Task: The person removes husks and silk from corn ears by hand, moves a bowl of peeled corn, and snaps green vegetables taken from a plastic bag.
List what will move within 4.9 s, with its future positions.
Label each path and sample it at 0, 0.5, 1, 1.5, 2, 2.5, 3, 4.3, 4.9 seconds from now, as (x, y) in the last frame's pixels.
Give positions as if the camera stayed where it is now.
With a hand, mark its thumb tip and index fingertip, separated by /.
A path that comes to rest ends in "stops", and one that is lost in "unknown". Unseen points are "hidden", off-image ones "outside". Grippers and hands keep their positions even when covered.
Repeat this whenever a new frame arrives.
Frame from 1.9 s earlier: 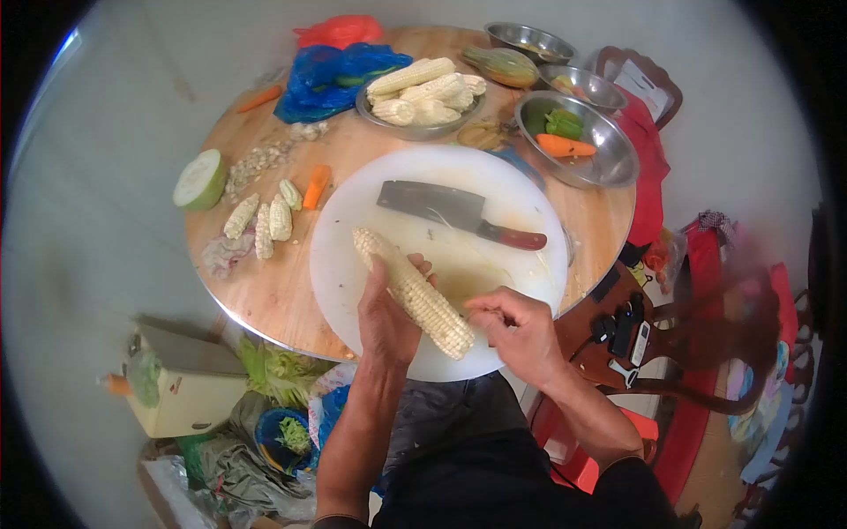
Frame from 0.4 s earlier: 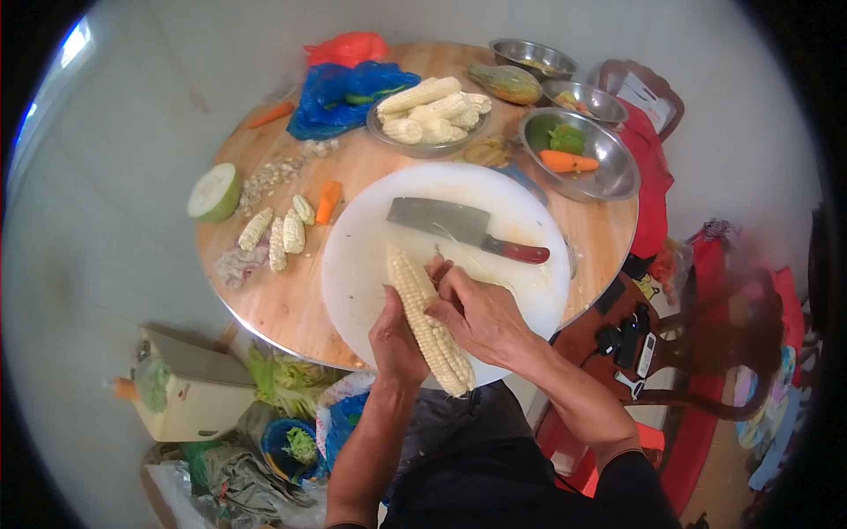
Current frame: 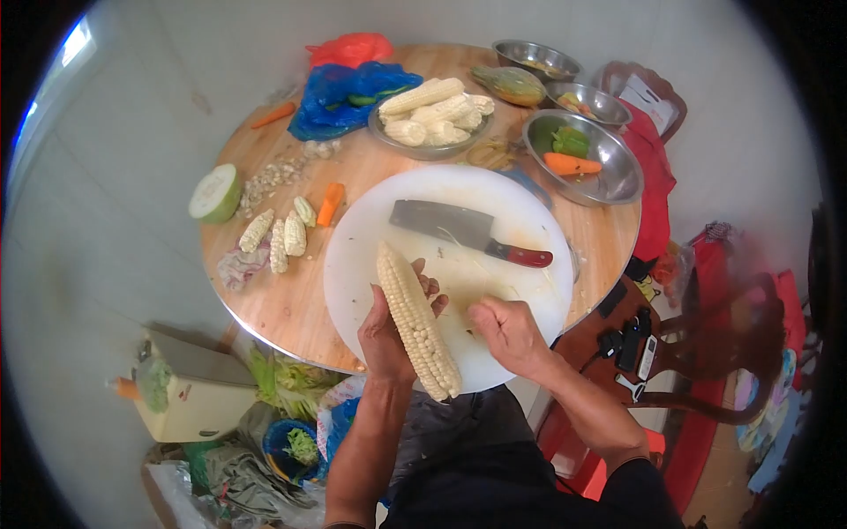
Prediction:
peeled white corn ear: (418, 321) (432, 328) (444, 329) (438, 328) (444, 329) (422, 317) (440, 321) (410, 293) (417, 289)
left hand: (371, 284)/(414, 262) (388, 290)/(427, 267) (414, 287)/(436, 267) (402, 276)/(436, 261) (406, 279)/(432, 262) (374, 272)/(398, 252) (365, 270)/(390, 256) (381, 283)/(389, 268) (395, 287)/(399, 268)
right hand: (469, 318)/(475, 324) (445, 319)/(453, 319) (456, 303)/(464, 306) (462, 314)/(468, 311) (454, 299)/(459, 306) (444, 370)/(452, 315) (486, 322)/(456, 323) (502, 332)/(491, 346) (472, 317)/(465, 331)

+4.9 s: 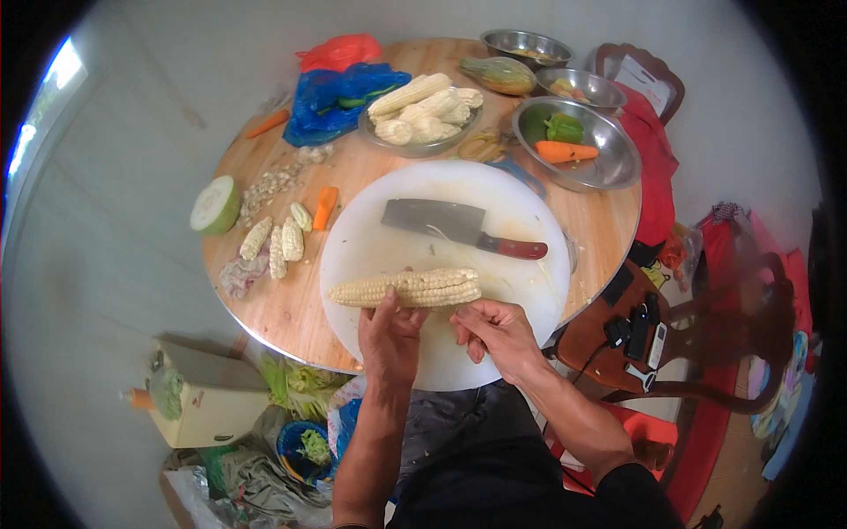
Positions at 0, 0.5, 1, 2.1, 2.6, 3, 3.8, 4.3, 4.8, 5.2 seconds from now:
peeled white corn ear: (405, 288) (425, 295) (449, 289) (456, 290) (467, 294) (472, 290) (444, 280) (443, 289) (447, 301) (446, 305)
left hand: (381, 288)/(387, 268) (415, 292)/(412, 283) (397, 294)/(406, 324) (433, 298)/(435, 321) (382, 268)/(400, 288) (407, 286)/(414, 312) (422, 287)/(432, 264) (409, 285)/(437, 266) (419, 295)/(452, 285) (419, 295)/(450, 287)
right hand: (460, 314)/(456, 328) (461, 328)/(480, 259) (467, 339)/(478, 301) (496, 322)/(474, 328) (518, 324)/(486, 335) (536, 309)/(485, 326) (467, 323)/(474, 286) (476, 293)/(477, 287) (481, 282)/(493, 293) (465, 301)/(476, 305)

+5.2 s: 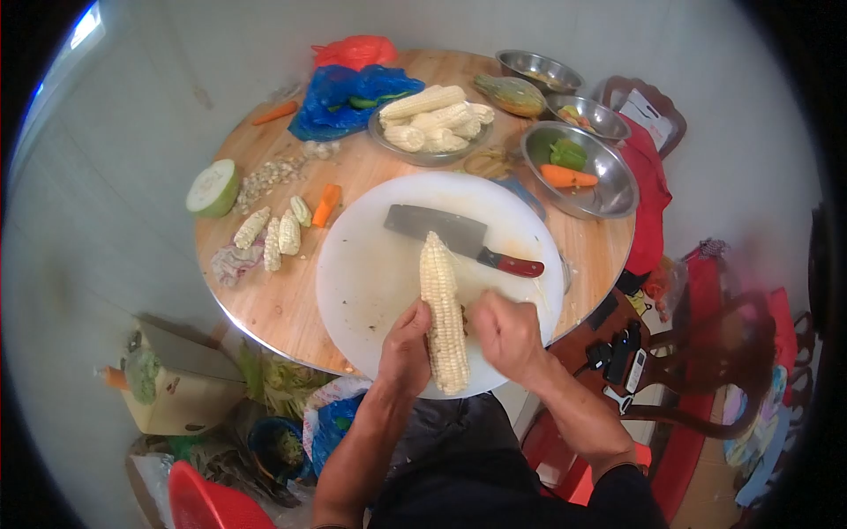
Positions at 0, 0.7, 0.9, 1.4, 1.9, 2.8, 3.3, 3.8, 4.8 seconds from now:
peeled white corn ear: (443, 313) (423, 296) (418, 292) (466, 264) (440, 90) (429, 106) (427, 105) (425, 86) (696, 325)
steel bowl of peeled corn: (430, 127) (430, 127) (430, 127) (430, 127) (430, 127) (430, 122) (429, 124) (423, 105) (656, 317)
left hand: (423, 300)/(451, 296) (392, 277)/(432, 277) (389, 271)/(427, 269) (422, 222)/(433, 223) (367, 135)/(369, 150) (385, 128)/(392, 135) (386, 128)/(390, 129) (376, 118)/(381, 115) (595, 345)/(581, 290)
right hand: (470, 310)/(479, 315) (473, 325)/(480, 325) (455, 360)/(469, 351) (471, 296)/(476, 268) (460, 103)/(463, 81) (478, 135)/(476, 142) (473, 137)/(471, 145) (480, 127)/(481, 133) (760, 329)/(725, 329)

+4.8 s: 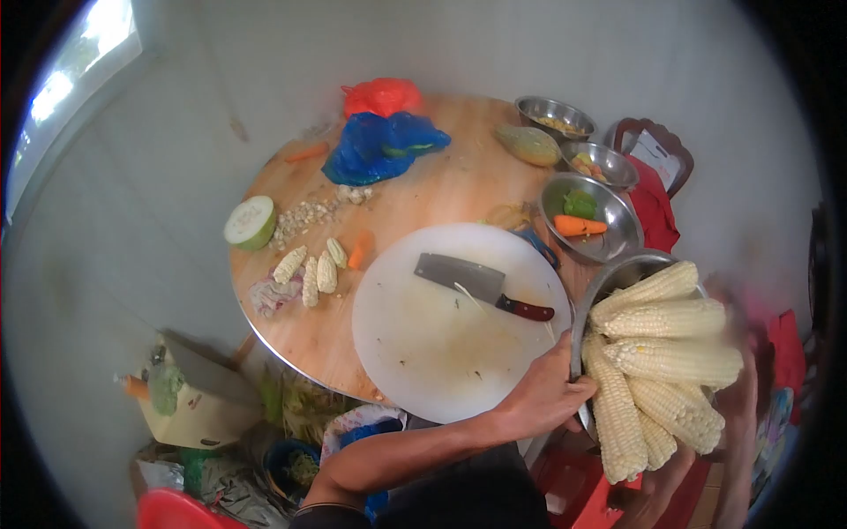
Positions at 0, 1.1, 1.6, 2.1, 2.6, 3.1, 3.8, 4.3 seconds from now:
steel bowl of peeled corn: (648, 354) (731, 418) (731, 418) hidden hidden hidden hidden hidden
blue plastic bag of vegetables: (371, 443) (371, 443) (371, 443) (371, 443) (373, 464) (372, 468) hidden hidden
left hand: (590, 379)/(582, 334) (647, 390)/(640, 354) (429, 290)/(421, 268) (351, 425)/(356, 429) (368, 473)/(359, 452) (360, 484)/(351, 475) unknown
right hand: (748, 359)/(715, 361) (703, 485)/(702, 473) (720, 495)/(723, 471) (601, 389)/(598, 376) (501, 408)/(497, 400) (410, 465)/(402, 457) (428, 459)/(424, 455) (440, 455)/(434, 449)

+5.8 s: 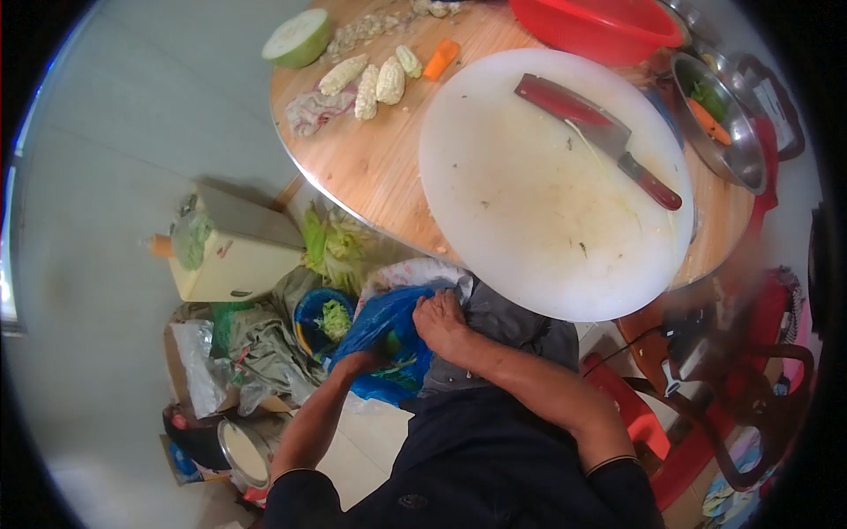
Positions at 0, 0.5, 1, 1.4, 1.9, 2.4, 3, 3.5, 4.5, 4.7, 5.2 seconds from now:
corn ear in green husk: hidden (397, 337) (387, 329) (364, 325) (400, 327) (372, 316) (301, 317) (282, 277) (521, 89) (604, 96) (523, 141)
left hand: (401, 358)/(395, 318) (402, 355)/(393, 323) (395, 345)/(390, 311) (384, 352)/(375, 308) (402, 349)/(391, 319) (387, 335)/(371, 305) (313, 325)/(302, 291) (253, 291)/(261, 215) (567, 119)/(565, 26) (603, 147)/(590, 84) (592, 136)/(553, 100)
right hand: (425, 325)/(425, 309) (413, 322)/(410, 310) (425, 309)/(424, 295) (430, 294)/(423, 275) (419, 333)/(396, 305) (382, 344)/(378, 330) (395, 366)/(383, 361) (411, 388)/(428, 372) (641, 149)/(618, 139) (665, 109)/(639, 86) (633, 55)/(630, 90)

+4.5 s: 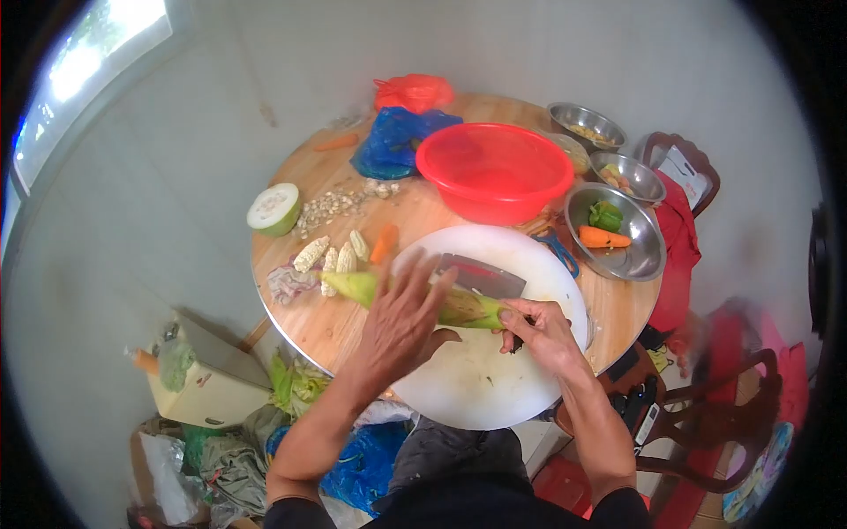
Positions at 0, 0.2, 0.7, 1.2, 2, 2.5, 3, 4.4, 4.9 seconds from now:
corn ear in green husk: (421, 299) (474, 289) (422, 331) (400, 326) (386, 323) (372, 316) (375, 317) (389, 302) (396, 327)
left hand: (447, 314)/(438, 267) (473, 323)/(467, 281) (458, 324)/(446, 295) (401, 293)/(429, 298) (382, 298)/(400, 275) (369, 280)/(390, 281) (356, 254)/(391, 267) (343, 220)/(371, 232) (375, 233)/(397, 249)
right hand: (502, 315)/(492, 308) (513, 287)/(504, 269) (490, 258)/(492, 279) (450, 239)/(452, 267) (431, 245)/(419, 254) (424, 236)/(412, 242) (421, 247)/(410, 253) (492, 292)/(475, 287) (398, 274)/(396, 264)

